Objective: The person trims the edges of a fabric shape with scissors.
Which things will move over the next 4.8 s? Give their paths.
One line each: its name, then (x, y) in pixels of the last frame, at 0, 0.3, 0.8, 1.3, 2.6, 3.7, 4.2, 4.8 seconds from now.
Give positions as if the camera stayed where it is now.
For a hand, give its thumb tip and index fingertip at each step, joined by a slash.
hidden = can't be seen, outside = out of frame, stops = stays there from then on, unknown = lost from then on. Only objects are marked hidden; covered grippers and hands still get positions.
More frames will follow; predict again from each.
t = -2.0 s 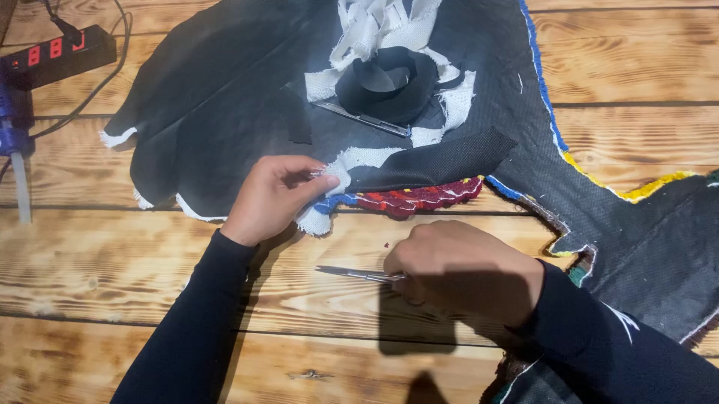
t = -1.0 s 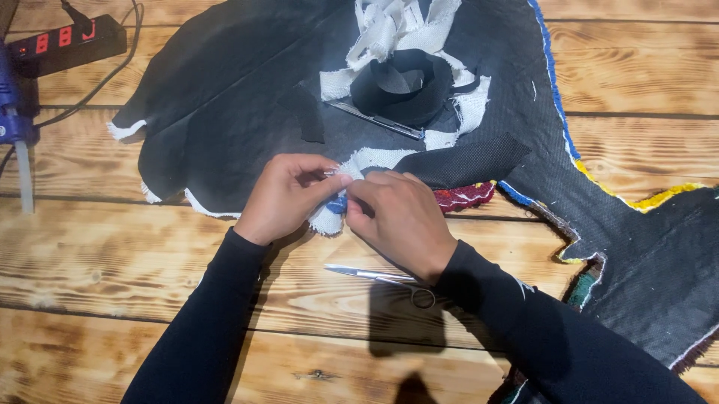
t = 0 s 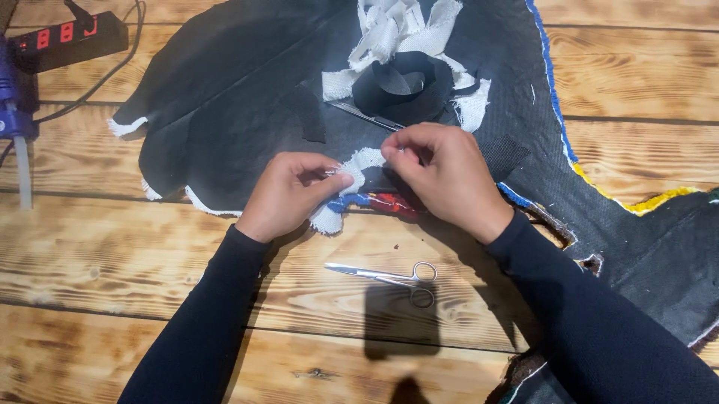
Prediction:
small steel scissors: (384, 276) (384, 276) (384, 275) (385, 279) (390, 286) (396, 274) (413, 216) (406, 202)
frayed white fabric strip: (368, 158) (374, 159) (384, 156) (383, 157) (381, 157) (385, 157) stops
right hand: (390, 153)/(389, 147) (395, 139)/(392, 130) (415, 286)/(415, 268) (422, 308)/(416, 282) (418, 148)/(406, 143) (439, 298)/(430, 280) (446, 255)/(450, 220) (435, 229)/(439, 201)

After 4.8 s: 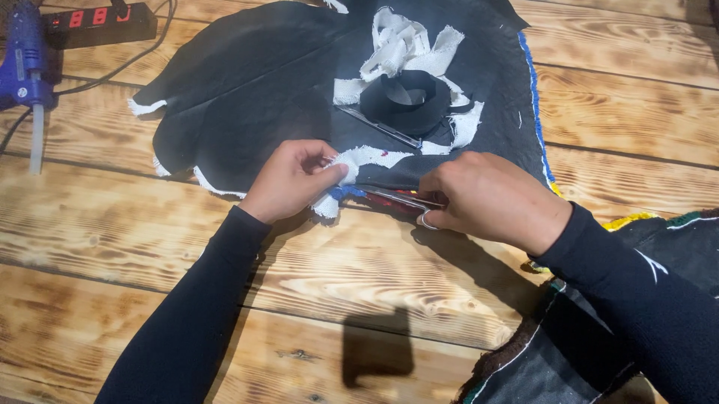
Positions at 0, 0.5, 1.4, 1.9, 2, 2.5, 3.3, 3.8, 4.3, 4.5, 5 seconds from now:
small steel scissors: (399, 198) (395, 196) (411, 288) stops
frayed white fabric strip: (384, 157) (381, 165) (383, 167) (376, 179) (378, 175) (362, 170) (356, 167) (356, 166) (360, 164) (361, 162) (352, 153)
left hand: (345, 168)/(343, 171) (348, 195)/(341, 183) (354, 213)/(342, 201) (352, 223)/(355, 212) (351, 223)/(353, 214) (348, 223)/(355, 209) (337, 228)/(344, 209) (339, 228)/(345, 211) (337, 229)/(345, 214) (339, 230)/(343, 216) (354, 226)/(348, 208)
right hand: (422, 224)/(428, 201) (431, 216)/(429, 189) (416, 217)/(416, 198) (377, 202)/(381, 190) (379, 192)/(384, 183) (367, 200)/(363, 185) (370, 190)/(352, 179) (361, 191)/(352, 180) (364, 193)/(358, 181) (369, 190)/(360, 180) (371, 195)/(348, 158)

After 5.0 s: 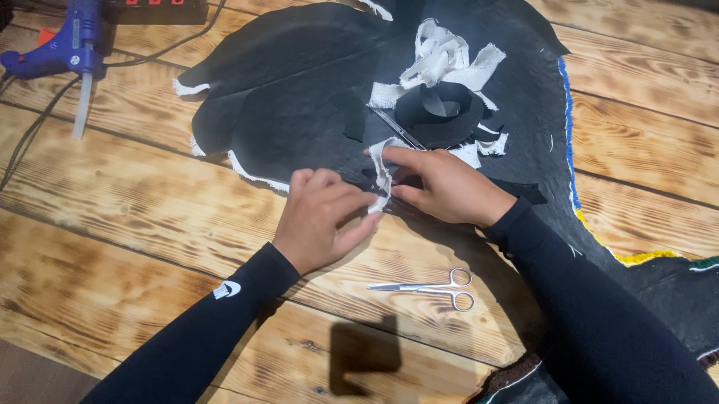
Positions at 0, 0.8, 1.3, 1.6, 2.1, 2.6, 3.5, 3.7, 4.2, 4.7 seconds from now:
small steel scissors: (424, 288) (424, 288) (424, 288) (424, 288) (421, 288) (418, 204) (406, 200) (426, 204) (458, 199) (429, 223)
black-backed tufted fabric shape: (445, 155) (434, 156) (423, 166) (426, 170) (424, 170) (428, 169) (434, 178) stops
frayed white fabric strip: (382, 149) (442, 168) (397, 143) (413, 150) (411, 150) (410, 151) (410, 155) (404, 155) (408, 146) (408, 146)
left hand: (376, 219)/(372, 201) (372, 180)/(373, 176) (367, 175)/(369, 169) (367, 187)/(367, 179) (372, 185)/(359, 181) (370, 179)/(364, 169) (372, 162)/(370, 160) (405, 119)/(397, 123) (387, 138)/(387, 134) (327, 192)/(338, 184)
right hand: (395, 192)/(377, 153) (430, 203)/(432, 203) (412, 129)/(421, 118) (451, 262)/(440, 242) (455, 304)/(439, 277) (439, 250)/(457, 212) (433, 233)/(429, 215) (453, 241)/(454, 219) (479, 245)/(474, 218) (457, 273)/(449, 255)

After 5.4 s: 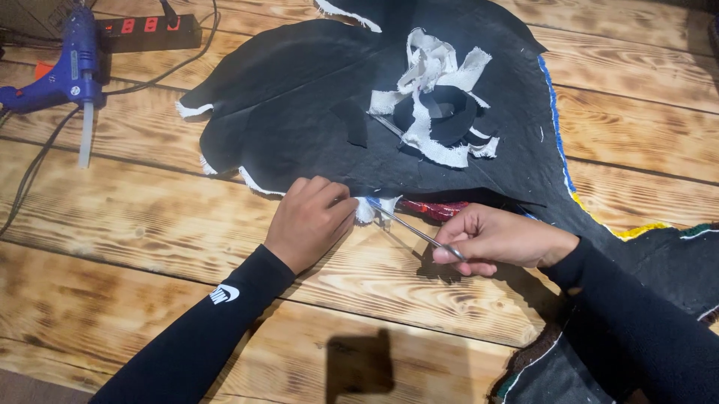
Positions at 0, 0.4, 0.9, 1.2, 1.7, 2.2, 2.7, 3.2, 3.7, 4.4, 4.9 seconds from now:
small steel scissors: (418, 232) (412, 213) (401, 210) (400, 208) (398, 211) (316, 171) (332, 150) (341, 137) (354, 124) (357, 122) (394, 92)
left hand: (355, 214)/(354, 205) (356, 220)/(359, 204) (350, 212)/(351, 198) (351, 211)/(345, 202) (338, 211)/(343, 183) (341, 210)/(346, 195) (343, 209)/(344, 196) (345, 207)/(348, 187) (342, 198)/(349, 179) (338, 196)/(349, 176) (331, 128)/(326, 128)
right hand: (441, 253)/(448, 271) (435, 223)/(441, 247) (421, 218)/(430, 242) (418, 217)/(427, 244) (421, 230)/(432, 252) (354, 191)/(350, 167) (369, 183)/(369, 164) (371, 173)/(375, 161) (371, 160)/(379, 154) (376, 158)/(384, 152) (398, 138)/(401, 132)

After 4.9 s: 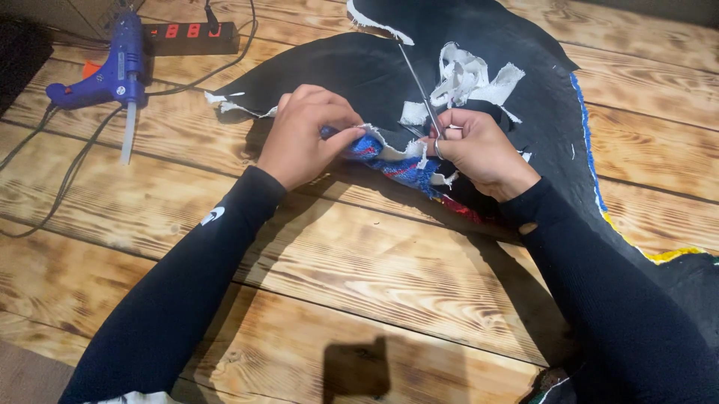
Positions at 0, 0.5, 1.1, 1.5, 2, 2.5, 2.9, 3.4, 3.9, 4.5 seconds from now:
small steel scissors: (425, 99) (425, 104) (410, 144) (462, 155) (477, 186) (481, 201) (476, 243) (498, 251) (495, 233) (495, 233)
black-backed tufted fabric shape: (472, 174) (474, 175) (471, 170) (471, 179) (467, 199) (473, 204) (483, 199) (486, 197) stops
left hand: (360, 132)/(354, 132) (357, 151)/(350, 134) (341, 209)/(347, 186) (377, 246)/(383, 207) (402, 263)/(399, 237) (407, 251)/(395, 237) (412, 251)/(411, 230) (432, 238)/(430, 211) (417, 237)/(424, 224) (413, 230)/(416, 223)
right hand: (425, 146)/(429, 140) (423, 151)/(427, 143) (421, 188)/(438, 185) (443, 186)/(446, 208) (462, 242)/(467, 251) (496, 247)/(489, 236) (505, 285)/(487, 270) (514, 281)/(543, 300) (520, 248)/(519, 270) (518, 248)/(522, 268)

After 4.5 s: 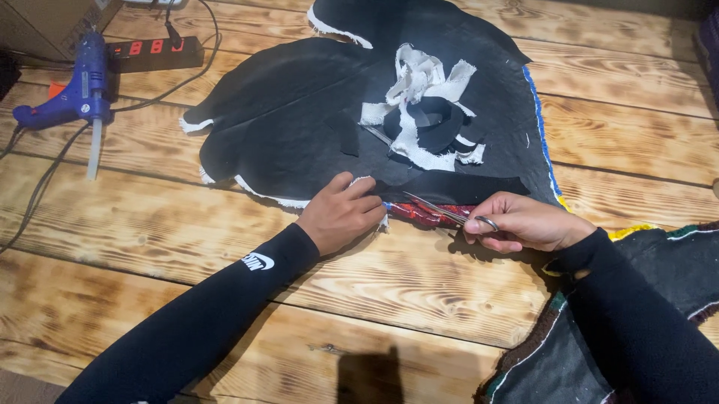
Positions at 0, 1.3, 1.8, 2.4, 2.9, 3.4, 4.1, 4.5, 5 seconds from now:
small steel scissors: (449, 213) (453, 215) (432, 209) (428, 210) (408, 211) (391, 188) (388, 173) (396, 176) (404, 233)
left hand: (373, 218)/(376, 210) (376, 211)/(373, 207) (376, 213)/(380, 202) (376, 223)/(382, 214) (369, 220)/(362, 199) (365, 207)/(368, 181) (371, 203)/(374, 193) (376, 194)/(379, 188) (377, 187)/(365, 188)
right hand: (470, 224)/(476, 244) (479, 226)/(483, 248) (452, 220)/(459, 244) (446, 222)/(455, 247) (403, 258)/(417, 257) (390, 204)/(396, 194) (391, 195)/(399, 186) (399, 200)/(407, 192) (409, 264)/(404, 282)

